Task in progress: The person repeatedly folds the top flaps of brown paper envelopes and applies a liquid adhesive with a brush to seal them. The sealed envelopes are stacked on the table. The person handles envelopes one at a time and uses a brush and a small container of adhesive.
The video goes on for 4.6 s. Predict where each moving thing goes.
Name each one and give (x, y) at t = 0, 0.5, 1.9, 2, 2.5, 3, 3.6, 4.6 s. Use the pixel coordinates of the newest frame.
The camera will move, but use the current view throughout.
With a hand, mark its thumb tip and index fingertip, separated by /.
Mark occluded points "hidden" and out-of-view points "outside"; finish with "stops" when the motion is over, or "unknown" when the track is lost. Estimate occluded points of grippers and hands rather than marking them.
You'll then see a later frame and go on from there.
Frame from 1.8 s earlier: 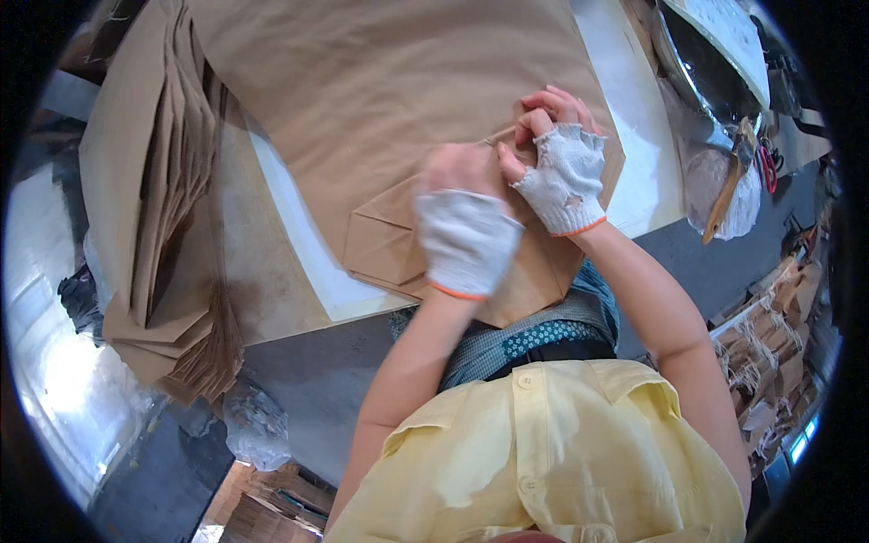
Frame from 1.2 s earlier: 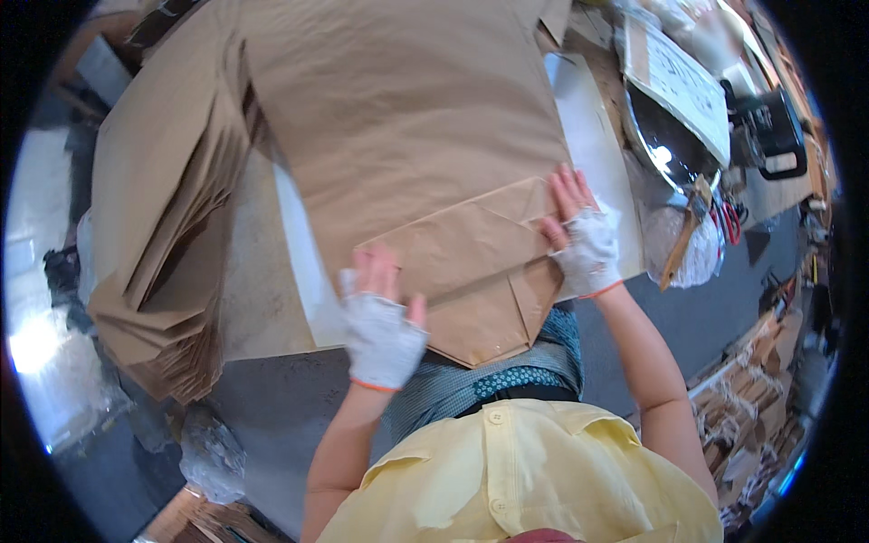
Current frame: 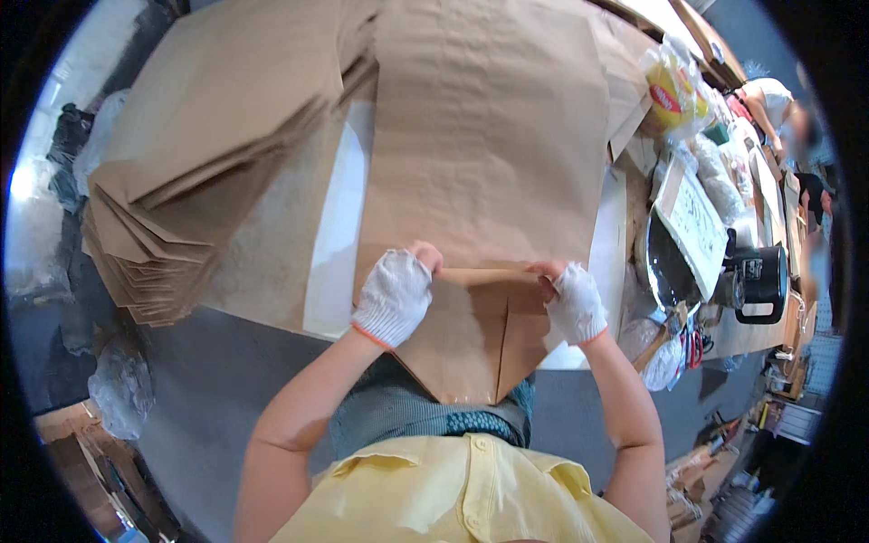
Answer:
brown paper envelope: (482, 176) (479, 212) (470, 220) (479, 224) (473, 238) (480, 190) (495, 175) (476, 217)
wooden-handled glue brush: (660, 338) (660, 338) (660, 338) (660, 338) (660, 338) (660, 338) (696, 303) (511, 317)
left hand: (419, 285)/(436, 263) (418, 343)/(427, 279) (389, 317)/(401, 292) (388, 332)/(417, 291) (416, 341)/(422, 322) (420, 319)/(416, 282) (408, 333)/(413, 309) (405, 315)/(419, 267)
right hand: (540, 302)/(530, 265) (526, 339)/(539, 289) (544, 332)/(538, 316) (560, 333)/(553, 312) (546, 324)/(545, 317) (588, 366)/(584, 334) (693, 294)/(690, 295) (496, 309)/(486, 301)

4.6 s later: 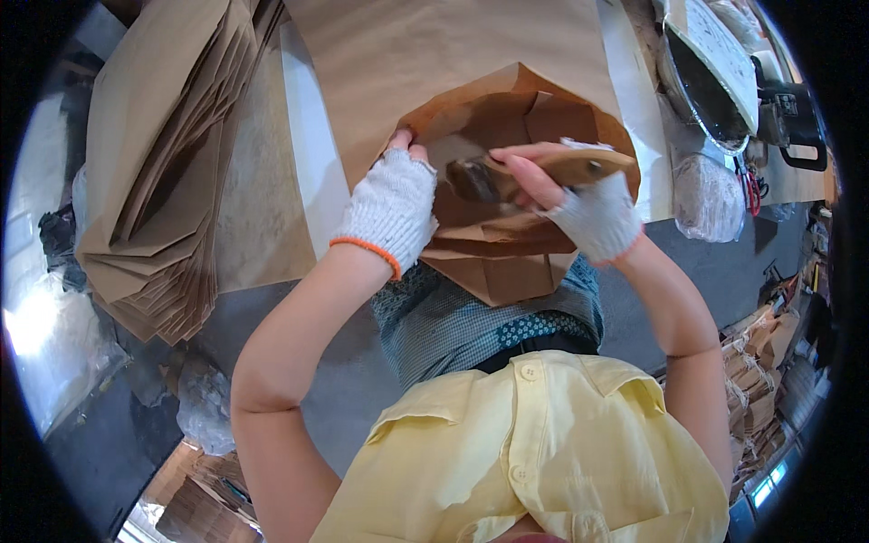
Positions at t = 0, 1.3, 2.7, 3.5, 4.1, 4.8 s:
brown paper envelope: (462, 81) (469, 85) (458, 105) (466, 83) (471, 88) (468, 69)
wooden-handled glue brush: (536, 172) (625, 160) (516, 82) (536, 191) (576, 217) (523, 264)
left hand: (421, 213)/(416, 155) (465, 147)/(450, 145) (484, 173)/(412, 113) (420, 119)/(412, 63) (417, 102)/(409, 68) (417, 116)/(407, 72)
right hand: (517, 170)/(503, 165) (591, 154)/(588, 142) (534, 71)/(504, 64) (545, 211)/(521, 185) (576, 232)/(569, 210) (526, 255)/(532, 250)

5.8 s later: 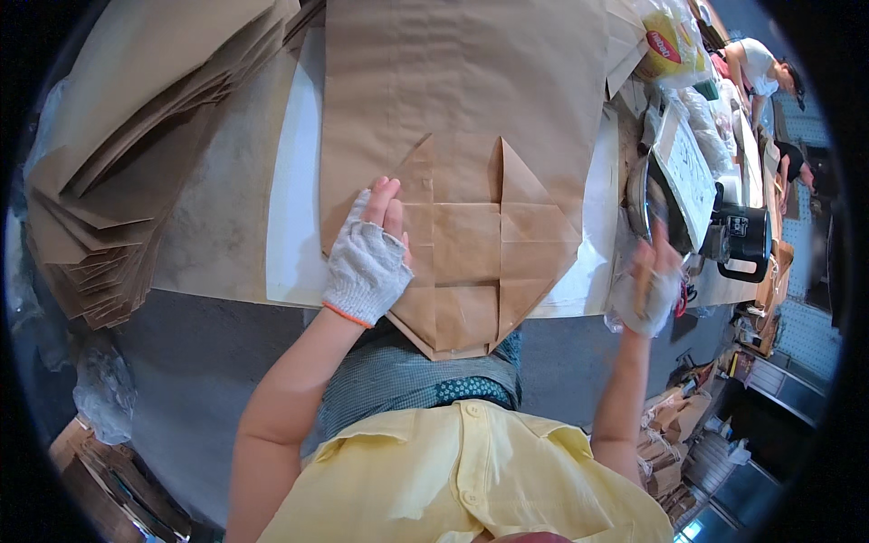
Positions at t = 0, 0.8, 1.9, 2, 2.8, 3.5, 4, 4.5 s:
brown paper envelope: (462, 143) (449, 157) (443, 164) (444, 163) (452, 139) hidden (183, 13) (183, 13)
brown paper envelope: hidden hidden hidden hidden hidden (461, 105) (478, 97) (465, 141)
wooden-handled glue brush: (652, 244) (659, 292) stops
left hand: (397, 235)/(397, 195) (375, 239)/(389, 218) (409, 228)/(406, 220) (413, 225)/(412, 210) (428, 296)/(464, 254) (97, 98)/(112, 95) (373, 166)/(351, 133) (391, 227)/(377, 184)
right hand: (633, 249)/(644, 226) (537, 232)/(528, 207) (503, 229)/(518, 227) (499, 221)/(516, 219) (565, 228)/(579, 201) (557, 222)/(557, 225) (568, 207)/(574, 186) (539, 237)/(555, 208)

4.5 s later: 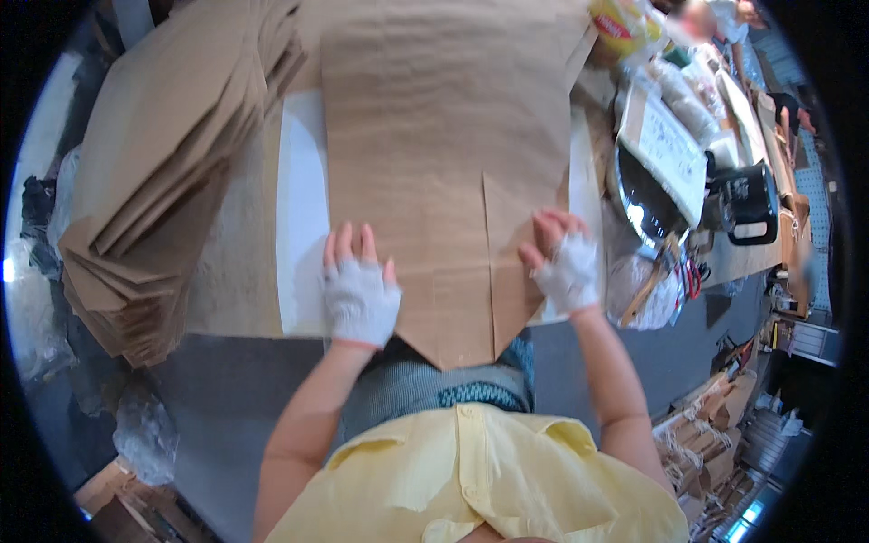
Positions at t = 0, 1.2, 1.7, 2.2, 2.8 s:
brown paper envelope: (445, 170) (432, 168) (422, 156) (435, 179) (444, 197)
left hand: (385, 260)/(366, 224) (428, 242)/(418, 204) (404, 201)/(398, 209) (384, 289)/(384, 271) (399, 298)/(409, 284)
right hand: (529, 247)/(538, 216) (432, 253)/(434, 248) (496, 236)/(488, 215) (530, 272)/(530, 262) (524, 269)/(525, 252)

